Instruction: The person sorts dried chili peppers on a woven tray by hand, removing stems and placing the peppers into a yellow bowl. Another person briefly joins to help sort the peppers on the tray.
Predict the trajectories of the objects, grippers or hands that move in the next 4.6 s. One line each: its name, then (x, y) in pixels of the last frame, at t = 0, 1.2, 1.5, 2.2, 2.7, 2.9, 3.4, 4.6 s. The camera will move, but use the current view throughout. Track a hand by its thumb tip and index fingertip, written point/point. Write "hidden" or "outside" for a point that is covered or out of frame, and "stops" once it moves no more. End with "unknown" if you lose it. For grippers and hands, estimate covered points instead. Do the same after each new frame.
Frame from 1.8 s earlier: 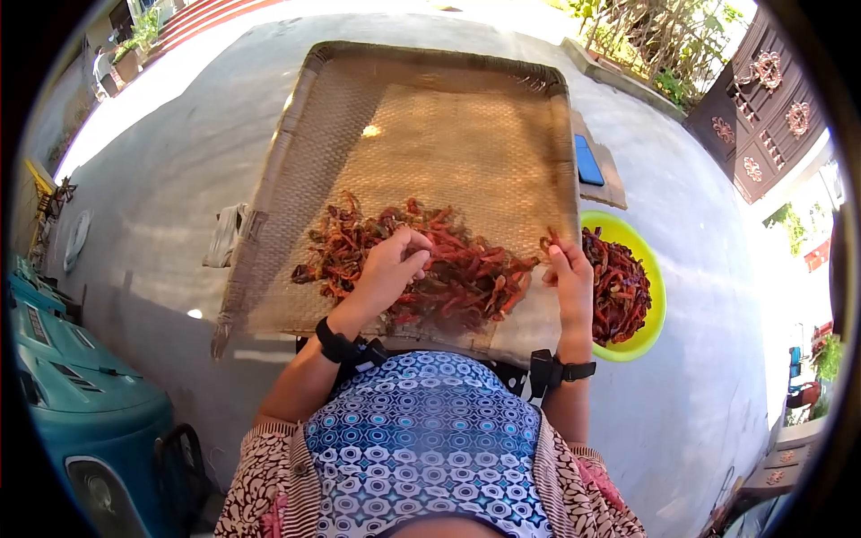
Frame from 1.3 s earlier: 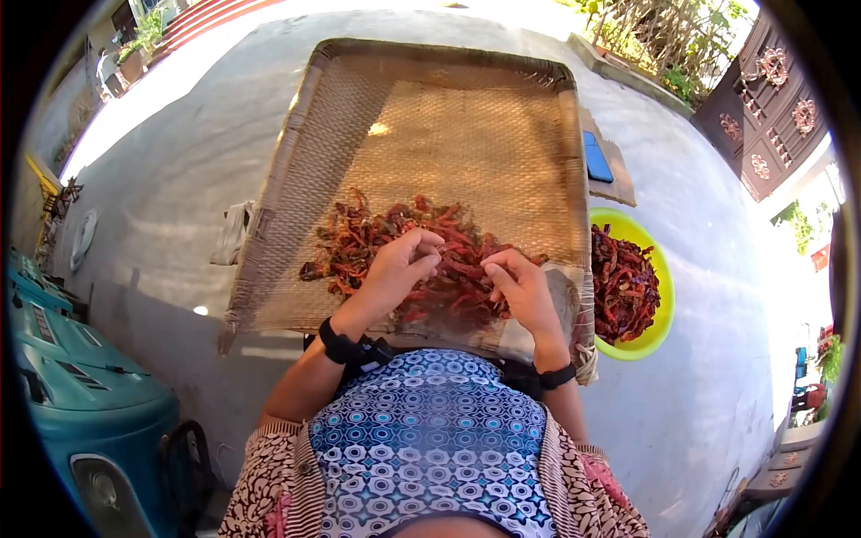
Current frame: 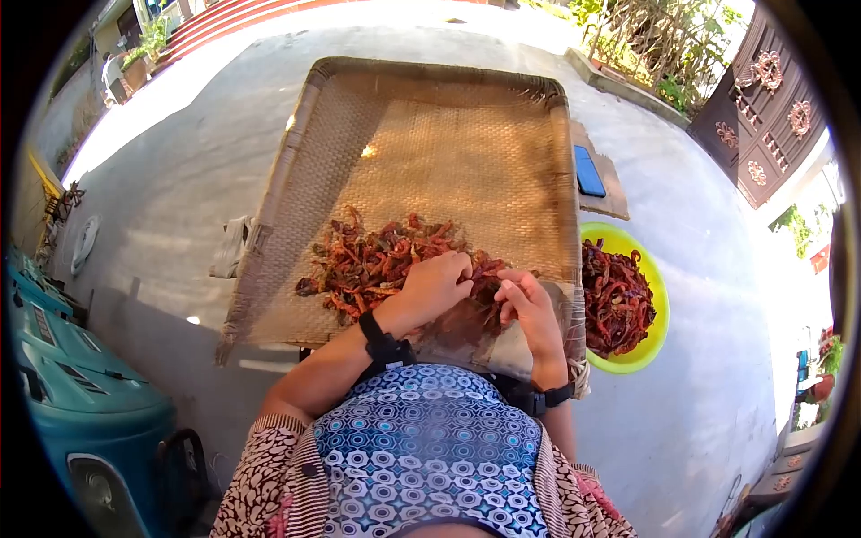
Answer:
dried red chili pepper: hidden hidden hidden hidden hidden (350, 303) (408, 294) hidden
left hand: (470, 285)/(464, 276) (327, 288)/(326, 275) (341, 284)/(342, 272) (403, 300)/(402, 287) (337, 325)/(337, 314) (335, 310)/(330, 301) (396, 300)/(402, 290) (428, 274)/(421, 270)
right hand: (508, 282)/(502, 276) (564, 275)/(554, 266) (536, 277)/(524, 269) (444, 289)/(443, 286) (602, 274)/(586, 259) (534, 267)/(524, 260) (417, 301)/(421, 289) (476, 283)/(471, 291)

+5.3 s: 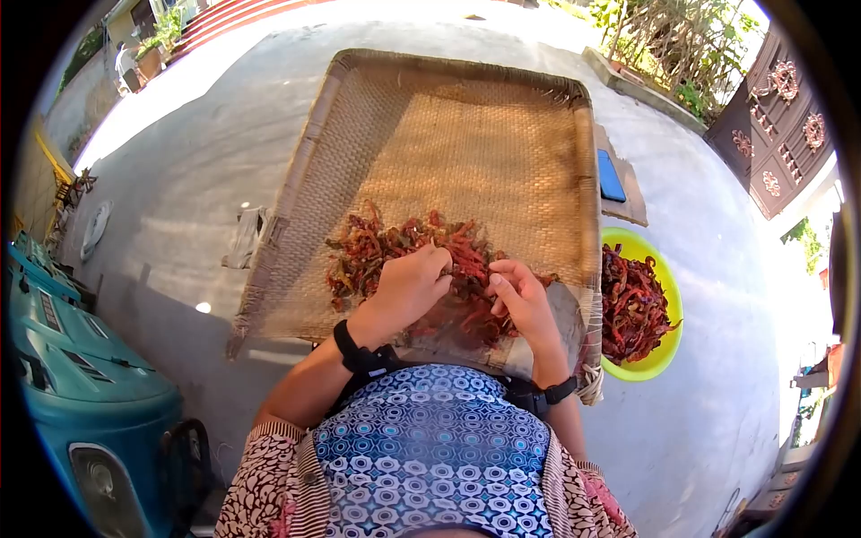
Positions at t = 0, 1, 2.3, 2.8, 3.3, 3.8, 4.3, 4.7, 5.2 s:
left hand: (448, 279)/(442, 269) (448, 263)/(450, 255) (446, 292)/(447, 283) (455, 294)/(454, 284) (480, 307)/(485, 298) (468, 268)/(469, 269) (460, 288)/(470, 272) (455, 277)/(457, 267) (460, 268)/(460, 261)
right hand: (495, 274)/(492, 272) (515, 274)/(512, 268) (604, 278)/(594, 274) (483, 294)/(483, 288) (621, 275)/(608, 265) (472, 288)/(469, 287) (625, 271)/(612, 262) (494, 278)/(497, 265) (476, 284)/(481, 275)

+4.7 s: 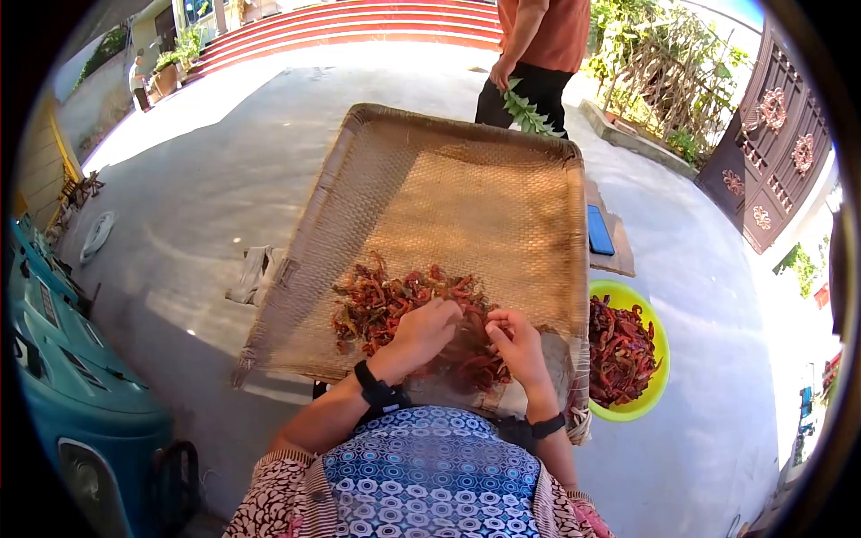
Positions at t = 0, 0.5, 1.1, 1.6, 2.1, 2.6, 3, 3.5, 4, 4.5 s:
left hand: (454, 326)/(456, 317) (459, 318)/(459, 312) (448, 325)/(449, 318) (433, 315)/(436, 302) (427, 316)/(433, 306) (434, 306)/(430, 301) (457, 310)/(460, 304) (430, 314)/(435, 312) (455, 332)/(457, 322) (460, 350)/(464, 339)
right hand: (489, 328)/(492, 316) (473, 333)/(477, 325) (626, 322)/(606, 308) (468, 325)/(465, 312) (459, 318)/(462, 316) (603, 314)/(593, 304) (457, 325)/(451, 328) (615, 322)/(601, 312) (482, 330)/(480, 333) (550, 321)/(549, 316)

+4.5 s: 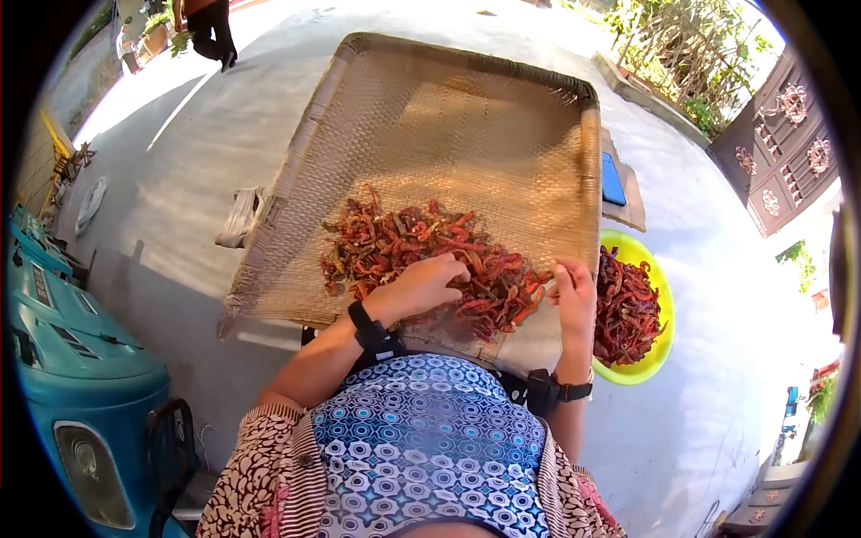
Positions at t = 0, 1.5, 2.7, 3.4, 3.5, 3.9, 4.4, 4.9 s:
left hand: (458, 294)/(463, 282) (461, 256)/(462, 258) (460, 287)/(460, 279) (461, 293)/(460, 288) (462, 294)/(459, 290) (468, 281)/(471, 272) (478, 282)/(476, 276) (448, 295)/(450, 284)
right hand: (558, 268)/(556, 262) (461, 275)/(458, 276) (510, 283)/(510, 278) (561, 274)/(558, 267) (510, 298)/(511, 287) (530, 298)/(529, 290) (509, 285)/(508, 274) (630, 289)/(623, 276)

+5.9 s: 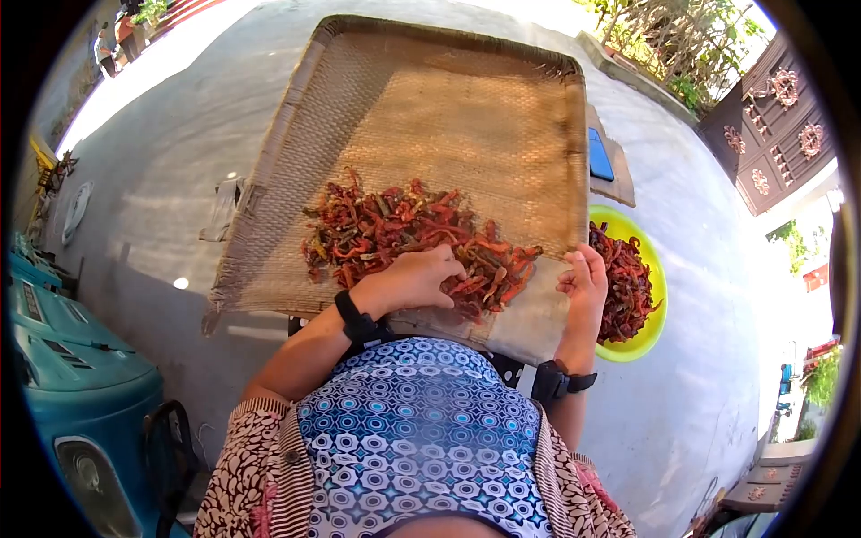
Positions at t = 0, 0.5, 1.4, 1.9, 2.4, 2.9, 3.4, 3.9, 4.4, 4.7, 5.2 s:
orange-red dried chili pepper: hidden (451, 228) (472, 254) hidden hidden hidden hidden hidden hidden hidden hidden
curved brownish dried chili pepper: hidden hidden hidden hidden hidden hidden hidden hidden hidden (469, 264) (554, 231)
left hand: (452, 302)/(457, 280) (450, 253)/(444, 247) (451, 267)/(454, 262) (440, 261)/(454, 245) (461, 281)/(460, 250) (447, 316)/(459, 306) (460, 286)/(460, 279) (461, 279)/(459, 267) (434, 294)/(429, 278) (441, 269)/(442, 262) (437, 273)/(435, 262)
right hand: (582, 253)/(577, 247) (536, 257)/(537, 248) (504, 258)/(500, 251) (621, 266)/(604, 254) (477, 262)/(477, 264) (563, 258)/(554, 252) (485, 289)/(483, 292) (529, 265)/(517, 264) (612, 264)/(595, 251) (498, 267)/(497, 251) (546, 249)/(537, 248)

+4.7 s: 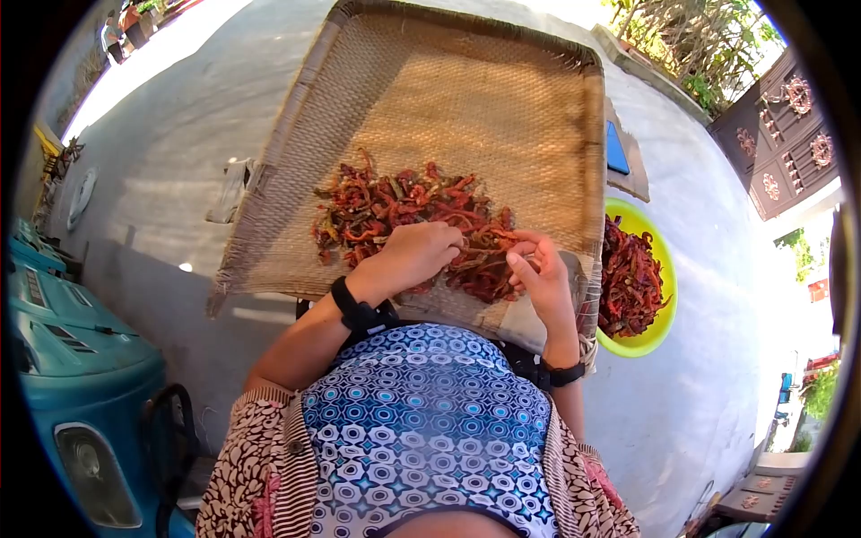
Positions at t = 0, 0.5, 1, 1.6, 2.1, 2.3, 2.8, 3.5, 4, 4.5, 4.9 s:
curved brownish dried chili pepper: (484, 250) (573, 220) hidden hidden hidden hidden hidden hidden hidden hidden hidden
dried red chili pepper: hidden hidden hidden hidden (472, 263) (556, 245) hidden hidden hidden hidden hidden
dried red chili pepper: hidden hidden hidden hidden hidden hidden hidden (495, 259) (576, 235) hidden hidden
left hand: (456, 254)/(456, 248) (451, 258)/(450, 247) (424, 260)/(423, 252) (448, 244)/(441, 238) (462, 259)/(457, 254) (438, 279)/(445, 249) (397, 302)/(414, 288) (479, 271)/(474, 257) (462, 245)/(453, 249) (473, 261)/(470, 259) (467, 294)/(478, 285)
right hand: (514, 254)/(514, 239) (563, 238)/(554, 237) (504, 271)/(505, 259) (629, 256)/(616, 246) (490, 265)/(485, 263) (566, 253)/(564, 251) (519, 298)/(521, 278) (502, 268)/(508, 250) (570, 246)/(581, 230) (493, 264)/(492, 258) (623, 245)/(618, 238)

